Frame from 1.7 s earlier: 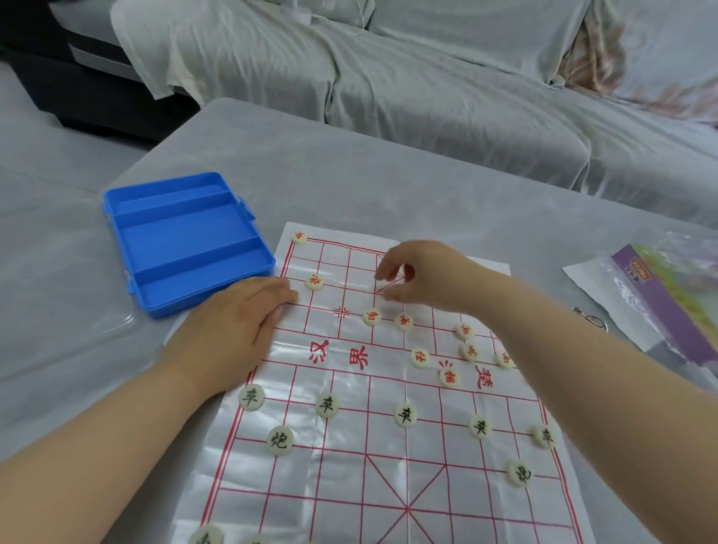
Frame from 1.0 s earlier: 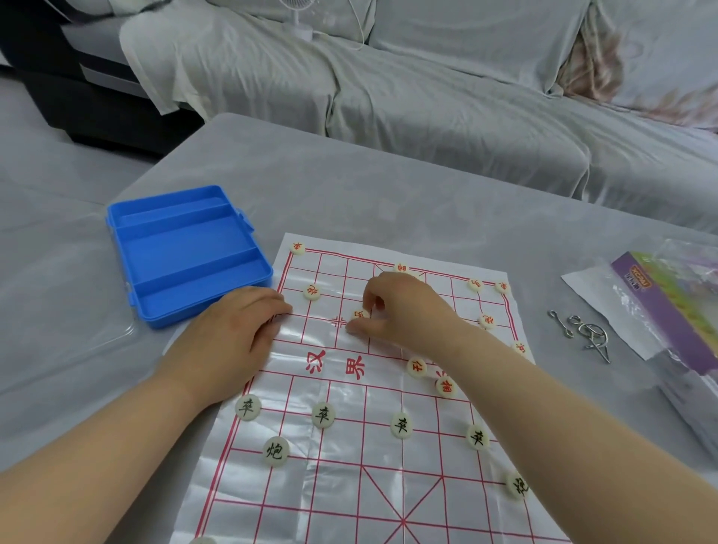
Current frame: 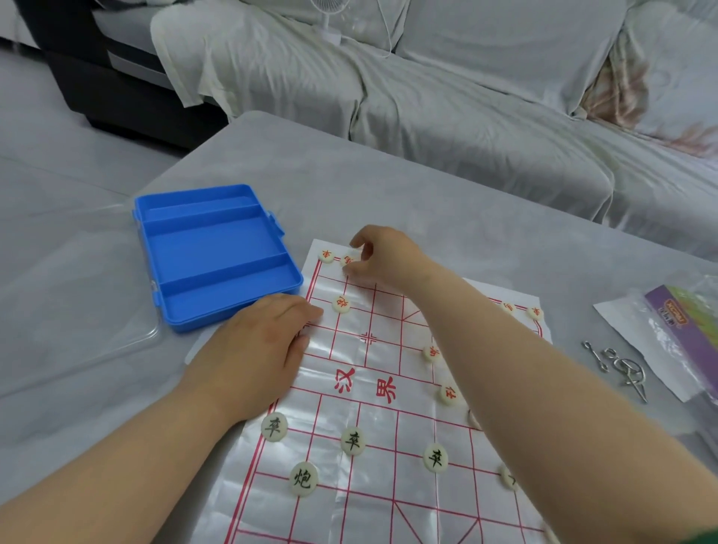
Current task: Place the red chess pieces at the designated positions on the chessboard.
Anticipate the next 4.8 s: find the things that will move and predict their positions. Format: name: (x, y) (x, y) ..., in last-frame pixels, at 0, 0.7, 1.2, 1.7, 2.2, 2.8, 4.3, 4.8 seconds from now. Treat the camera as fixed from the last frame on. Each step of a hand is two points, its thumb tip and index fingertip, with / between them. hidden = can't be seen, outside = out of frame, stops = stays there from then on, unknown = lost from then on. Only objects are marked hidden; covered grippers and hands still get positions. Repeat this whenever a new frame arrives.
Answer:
red advisor chess piece: (449, 394) (449, 394) (449, 392) (442, 322) (396, 278) (404, 278) stops
right hand: (342, 262)/(347, 242) (424, 357)/(417, 330) (440, 399)/(431, 369) (426, 324)/(431, 312) (398, 282)/(390, 258) (401, 276)/(403, 251) (491, 394)/(495, 381) (490, 391)/(488, 369)

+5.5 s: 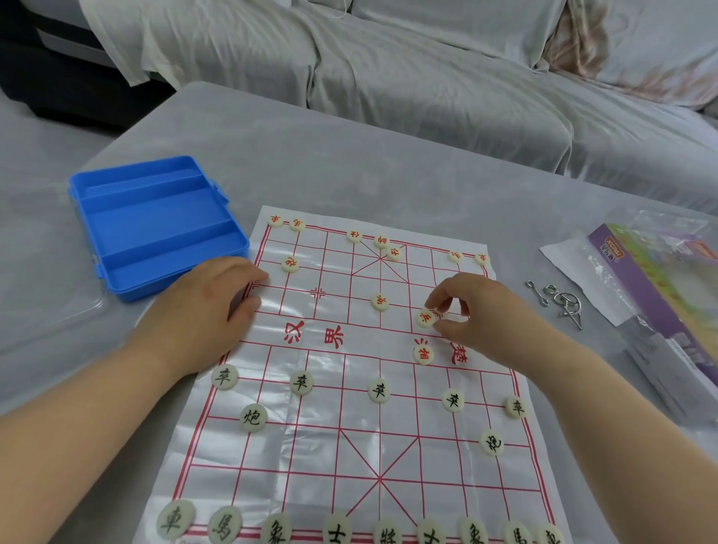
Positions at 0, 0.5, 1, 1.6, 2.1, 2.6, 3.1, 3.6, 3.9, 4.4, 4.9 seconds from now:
red soldier chess piece: (426, 317) (415, 306) (346, 302) (320, 294) stops
red soldier chess piece: (479, 335) (479, 335) (479, 335) (479, 335) (479, 335) (479, 335) (477, 336) (485, 334) (375, 301) (257, 278) (256, 280)
red elephant chess piece: (424, 354) (424, 354) (424, 354) (424, 354) (424, 354) (424, 354) (417, 342) (326, 307) (237, 303) (234, 312) (258, 302)
left hand: (257, 293)/(266, 271) (260, 292)/(269, 270) (258, 290)/(267, 272) (260, 289)/(270, 268) (260, 295)/(254, 293) (284, 289)/(291, 272) (447, 354)/(441, 318) (342, 309)/(355, 271) (246, 303)/(251, 263) (233, 303)/(232, 251) (262, 300)/(245, 230)
right hand: (424, 312)/(414, 297) (396, 305)/(400, 289) (338, 305)/(336, 268) (322, 288)/(316, 258) (505, 321)/(494, 312) (500, 328)/(496, 304) (476, 331)/(471, 309) (477, 330)/(476, 313) (363, 297)/(363, 277) (241, 272)/(249, 256) (241, 298)/(248, 297)

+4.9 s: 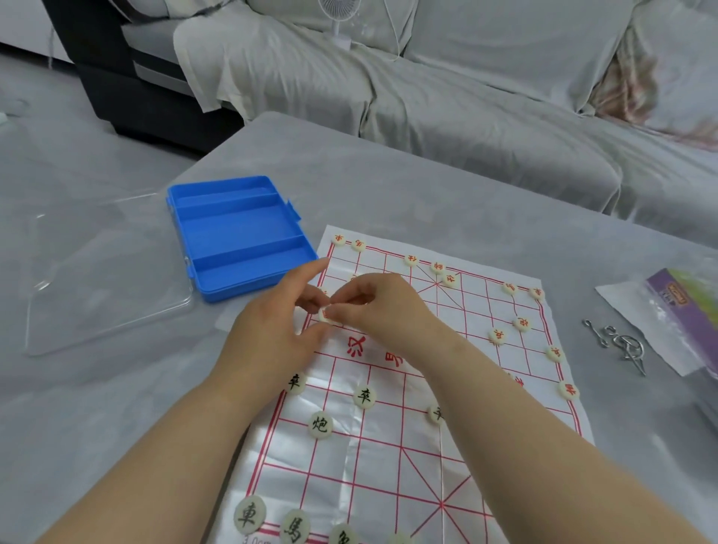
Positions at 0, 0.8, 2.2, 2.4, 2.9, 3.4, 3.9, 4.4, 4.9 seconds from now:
red elephant chess piece: (326, 313) (348, 340) (386, 252) stops
left hand: (334, 312)/(327, 245) (320, 308)/(329, 279) (322, 308)/(329, 291) (321, 311)/(327, 292) (321, 307)/(326, 293) (431, 353)/(457, 357) (510, 330)/(518, 306) (545, 324)/(533, 297) (536, 301)/(530, 277)
right hand: (316, 307)/(322, 307) (332, 331)/(325, 312) (379, 269)/(374, 254) (346, 275)/(338, 254) (463, 279)/(456, 269) (560, 341)/(560, 319) (561, 353)/(554, 326) (570, 357)/(563, 314) (568, 352)/(560, 313)

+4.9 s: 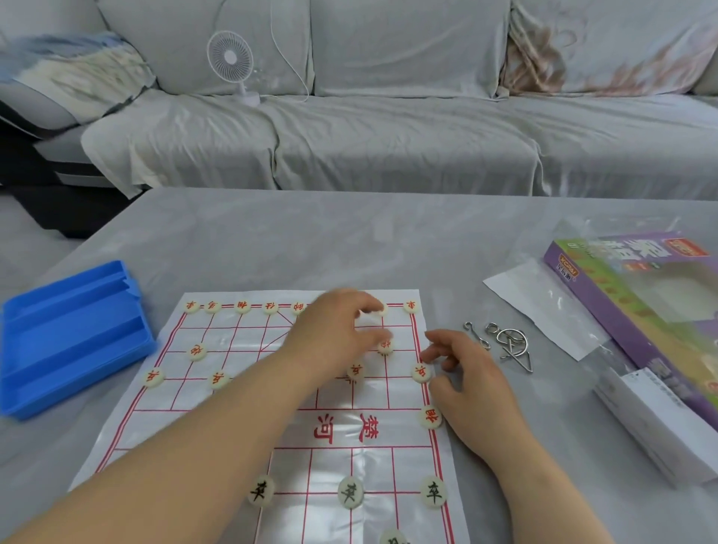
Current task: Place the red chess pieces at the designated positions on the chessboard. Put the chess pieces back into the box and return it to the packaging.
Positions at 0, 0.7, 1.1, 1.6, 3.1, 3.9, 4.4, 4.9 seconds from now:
red advisor chess piece: (310, 316) (310, 314) (320, 305) (325, 308) stops
blue plastic box with clear lid: (76, 337) (76, 337) (76, 337) (76, 337) (76, 337) (76, 333) (75, 304) (140, 306)
left hand: (387, 321)/(384, 295) (329, 314)/(328, 299) (330, 296)/(340, 288) (330, 299)/(340, 287) (86, 376)/(94, 355) outside outside outside
right hand: (435, 368)/(416, 328) (426, 365)/(414, 339) (422, 364)/(413, 341) (421, 363)/(413, 339) (449, 369)/(443, 351) (130, 319)/(152, 300) (141, 303)/(144, 305) (241, 337)/(230, 332)

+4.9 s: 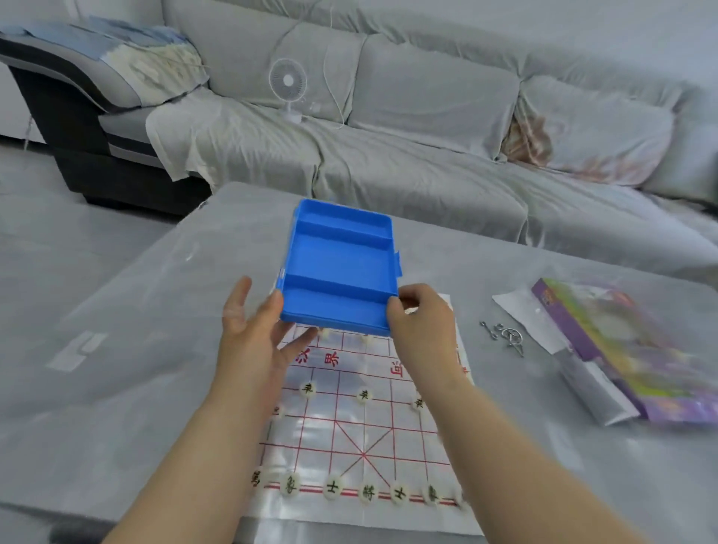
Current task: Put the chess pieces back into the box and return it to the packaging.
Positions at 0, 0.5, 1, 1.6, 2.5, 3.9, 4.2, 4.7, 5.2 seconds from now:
blue plastic box with clear lid: (340, 267) (470, 330) (442, 327) (503, 380) (628, 492) (629, 492) (643, 501) (645, 496) (655, 492)
metal ring puzzle: (512, 338) (512, 338) hidden hidden (583, 470) (584, 481) stops
folded white instruction sheet: (598, 388) (598, 388) (598, 388) (598, 388) (598, 388) (647, 401) (611, 465) (576, 452) (572, 455)
left hand: (274, 287)/(252, 266) (415, 338)/(390, 298) (387, 330)/(375, 295) (435, 380)/(424, 336) (538, 462)/(528, 418) (514, 428)/(525, 391) (533, 432)/(549, 403) (597, 465)/(576, 404) (635, 499)/(660, 461)
right hand: (392, 295)/(388, 291) (550, 356)/(542, 340) (499, 338)/(485, 323) (560, 386)/(543, 372) (575, 433)/(562, 424) (686, 411)/(699, 400) (653, 470)/(662, 438) (624, 462)/(613, 443) (599, 453)/(598, 435)

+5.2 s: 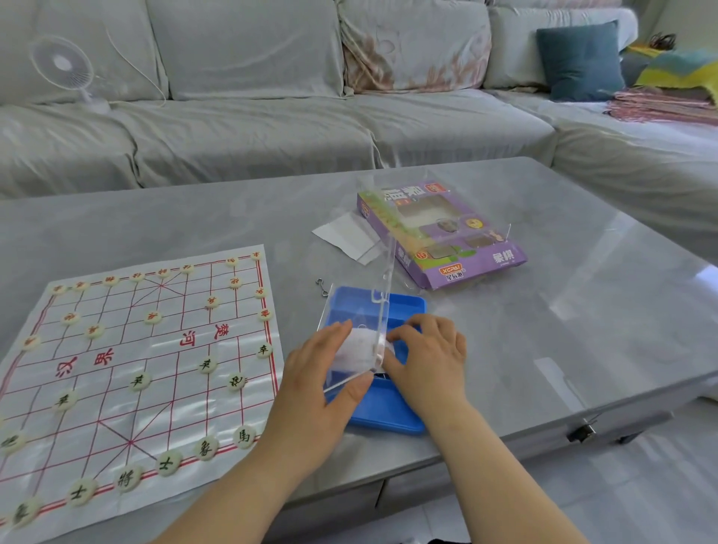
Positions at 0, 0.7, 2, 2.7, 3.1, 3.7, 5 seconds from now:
blue plastic box with clear lid: (372, 357) (373, 356) (348, 347) (369, 354) (371, 351) (374, 353) (374, 347)
small twisted metal puzzle piece: (322, 287) hidden (348, 268) (400, 368) stops
folded white instruction sheet: (359, 350) (385, 341) (385, 341) (385, 341) (385, 341) (385, 341) (389, 329)
left hand: (369, 370)/(359, 328) (322, 351)/(318, 300) (203, 320)/(198, 301) (319, 339)/(303, 298) (416, 459)/(415, 402) (403, 389)/(362, 312) (361, 329)/(354, 314)
right hand: (374, 339)/(383, 322) (425, 298)/(425, 294) (350, 255)/(343, 252) (417, 314)/(409, 305) (444, 324)/(436, 320) (428, 344)/(421, 351) (408, 325)/(391, 330)

